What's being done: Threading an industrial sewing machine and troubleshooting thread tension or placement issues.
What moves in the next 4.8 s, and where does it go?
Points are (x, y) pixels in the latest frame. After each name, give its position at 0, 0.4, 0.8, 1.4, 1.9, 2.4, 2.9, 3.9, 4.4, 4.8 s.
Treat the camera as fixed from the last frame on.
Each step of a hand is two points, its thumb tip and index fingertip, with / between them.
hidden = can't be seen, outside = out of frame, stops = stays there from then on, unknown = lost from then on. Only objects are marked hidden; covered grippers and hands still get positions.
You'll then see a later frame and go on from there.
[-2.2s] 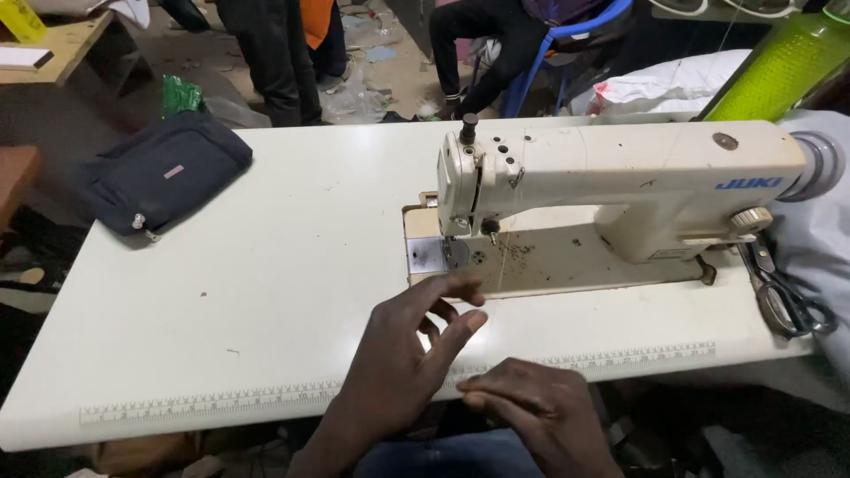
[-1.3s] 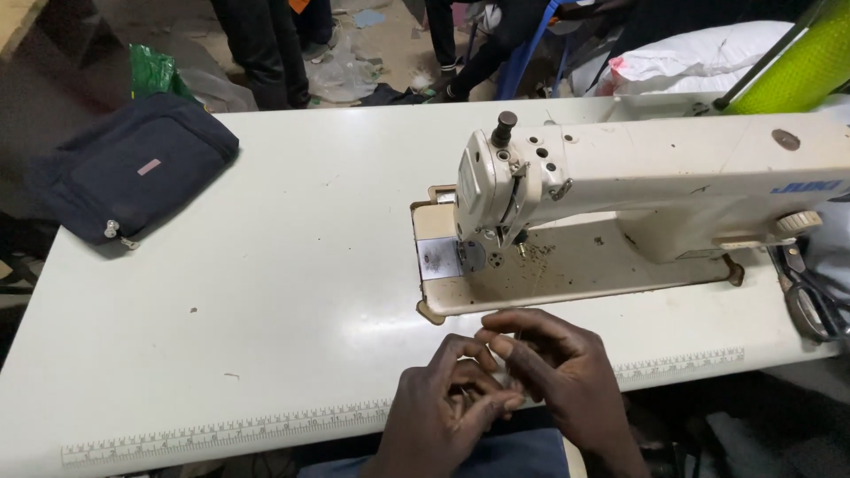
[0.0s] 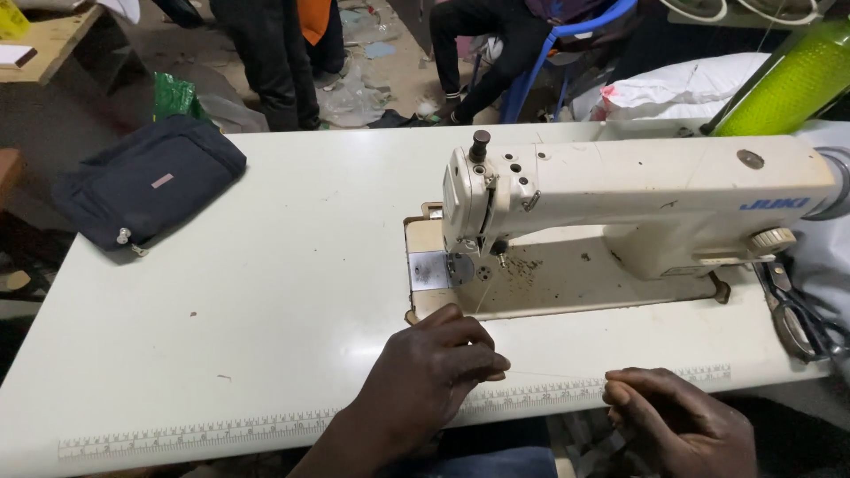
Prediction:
thin white sewing thread: (555, 376) (544, 331) (527, 319) (525, 293) (535, 295) (525, 312) (510, 297) (559, 203) (526, 227) (546, 223)
left hand: (507, 370)/(505, 367) (477, 304)/(480, 295) (524, 333)/(525, 318) (505, 295)/(504, 291) (510, 311)/(502, 286) (523, 320)/(522, 311) (498, 297)/(493, 298) (495, 235)/(493, 237) (508, 257)/(508, 259) (510, 247)/(505, 234)
right hand: (615, 386)/(613, 381) (564, 339)/(565, 340) (534, 326)/(536, 326) (545, 306)/(549, 304) (553, 299)/(555, 305) (536, 316)/(533, 321) (501, 254)/(498, 242) (599, 218)/(590, 220) (553, 257)/(532, 251) (579, 244)/(563, 248)

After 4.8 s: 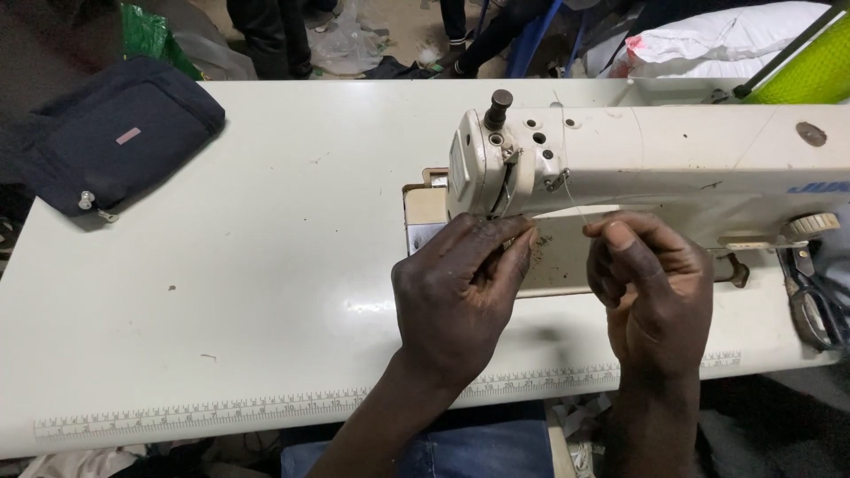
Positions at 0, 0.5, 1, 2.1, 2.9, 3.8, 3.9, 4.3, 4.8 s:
thin white sewing thread: (575, 206) (575, 195) (584, 192) (587, 186) (582, 185) (578, 183) stops
left hand: (531, 234)/(527, 218) (531, 220)/(528, 210) (534, 208)/(536, 218) (521, 232)/(527, 223) (565, 217)/(580, 201) (554, 203)/(561, 184) (547, 199)/(553, 194) (530, 188)/(545, 195) (544, 201)/(546, 187)
right hand: (611, 232)/(590, 234) (598, 227)/(588, 220) (593, 219)/(586, 218) (607, 201)/(600, 200) (574, 192)/(593, 184) (586, 187)/(603, 186) (589, 187)/(606, 186) (594, 180)/(611, 180) (588, 177)/(604, 178)

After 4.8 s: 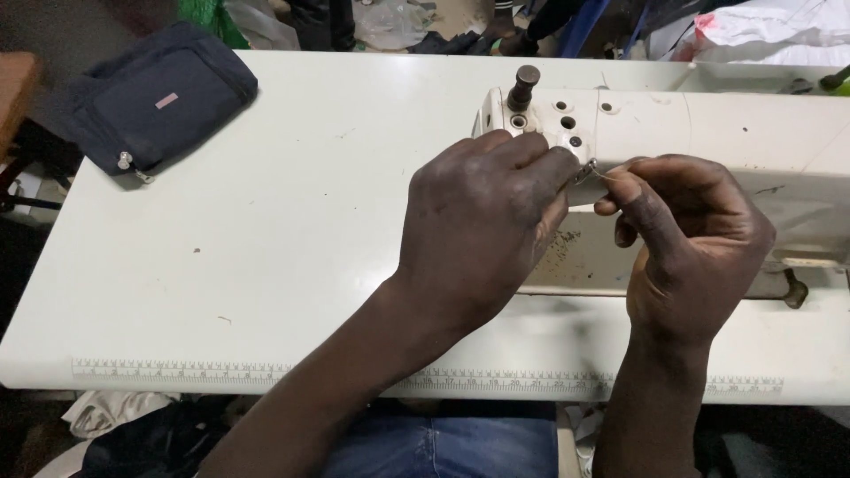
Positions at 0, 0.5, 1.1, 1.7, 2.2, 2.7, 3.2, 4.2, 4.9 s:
thin white sewing thread: (600, 174) (597, 174) (580, 196) (604, 191) (605, 194) (602, 196) (606, 191) (593, 196) (677, 314)
left hand: (561, 195)/(562, 180) (558, 193)/(564, 165) (556, 186)/(564, 171) (563, 173)/(561, 182) (552, 206)/(559, 177) (534, 189)/(544, 192) (544, 188)/(554, 188) (559, 193)/(573, 178) (545, 296)/(536, 264)
right hand: (614, 172)/(633, 175) (608, 171)/(627, 174) (550, 263)/(577, 241) (637, 208)/(634, 198) (638, 217)/(635, 208) (643, 219)/(640, 210) (637, 207)/(636, 199) (613, 209)/(611, 208) (778, 360)/(771, 354)

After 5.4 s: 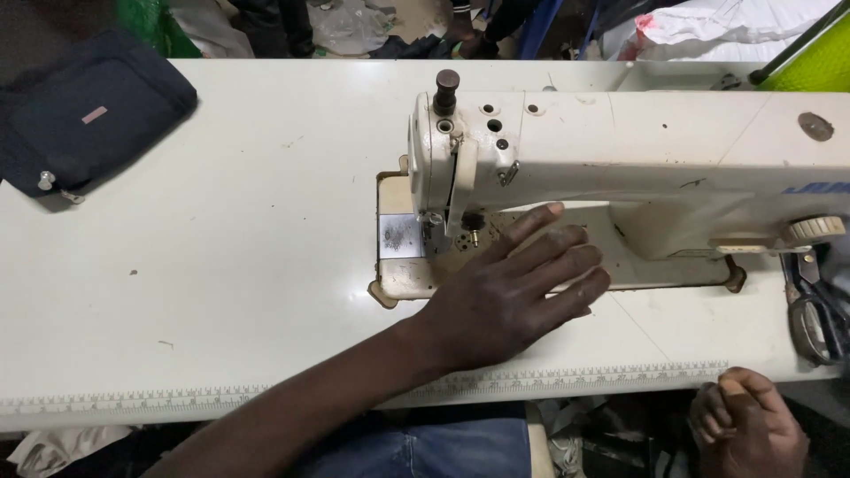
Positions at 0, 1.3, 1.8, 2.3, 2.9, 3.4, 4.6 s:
thin white sewing thread: (637, 327) (508, 252) (496, 254) (471, 318) (444, 241) (410, 261) (458, 244)
left hand: (587, 281)/(596, 281) (543, 452)/(515, 452) outside/(496, 475) (518, 454)/(493, 454) (463, 403)/(446, 396) (406, 277)/(407, 266) (431, 268)/(456, 248)
right hand: (723, 378)/(718, 381) (515, 285)/(501, 284) (494, 273)/(485, 276) (481, 268)/(469, 256) (441, 263)/(433, 259) (420, 253)/(413, 255) (479, 229)/(464, 231)

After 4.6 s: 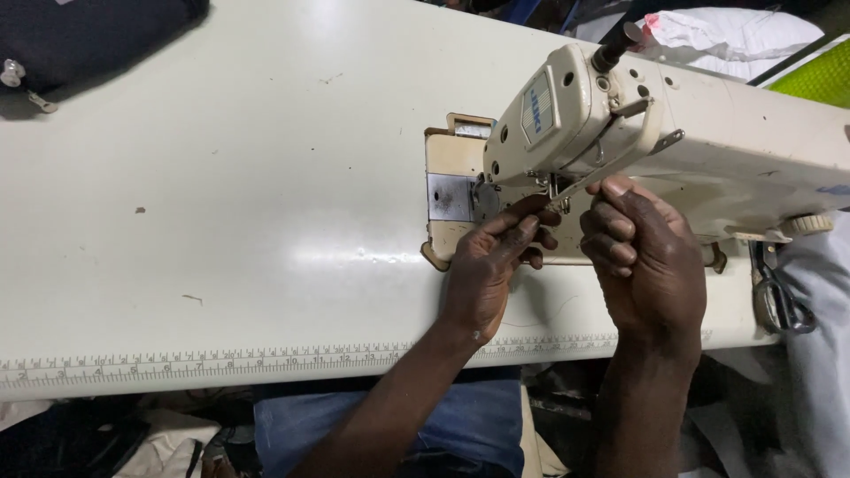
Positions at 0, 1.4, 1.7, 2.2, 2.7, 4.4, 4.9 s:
thin white sewing thread: (571, 202) (621, 292) (640, 327) (714, 323) (626, 262) hidden hidden
left hand: (533, 224)/(548, 208) (555, 233)/(561, 207) (574, 252)/(579, 238) (698, 344)/(707, 331) (688, 362)/(700, 352) unknown
right hand: (614, 187)/(594, 188) (845, 184)/(796, 189) (790, 288)/(737, 282) (775, 341)/(777, 324) (640, 379)/(633, 327) unknown

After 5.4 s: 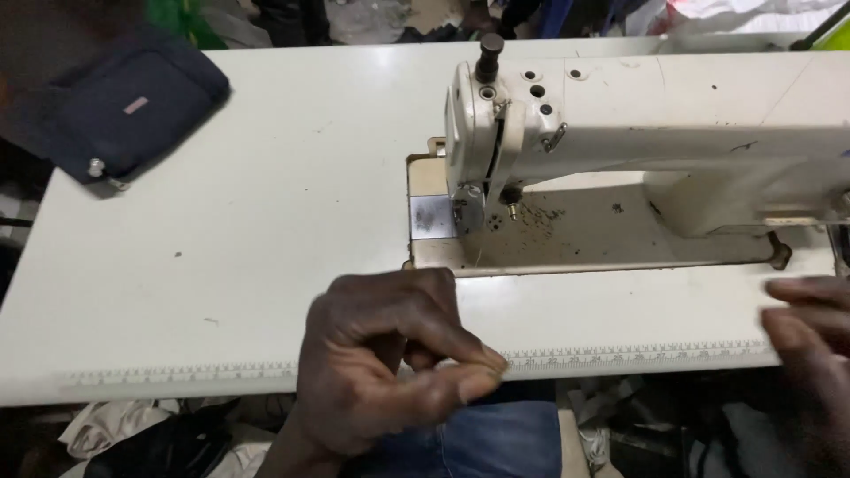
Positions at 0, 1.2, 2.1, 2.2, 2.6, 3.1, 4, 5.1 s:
thin white sewing thread: (467, 299) (483, 293) (492, 304) (484, 292) (495, 273) (503, 275) (527, 201) (496, 181)
left hand: (494, 375)/(493, 353) (481, 306)/(488, 296) (495, 290)/(500, 281) (475, 281)/(482, 273) (445, 268)/(451, 259) (504, 289)/(504, 278) (478, 219)/(477, 212) (465, 190)/(454, 175)
right hand: (776, 318)/(771, 291) (488, 330)/(494, 305) (486, 322)/(473, 299) (502, 311)/(488, 311) (526, 309)/(518, 317) (518, 321)/(518, 281) (542, 206)/(550, 202) (514, 182)/(515, 179)

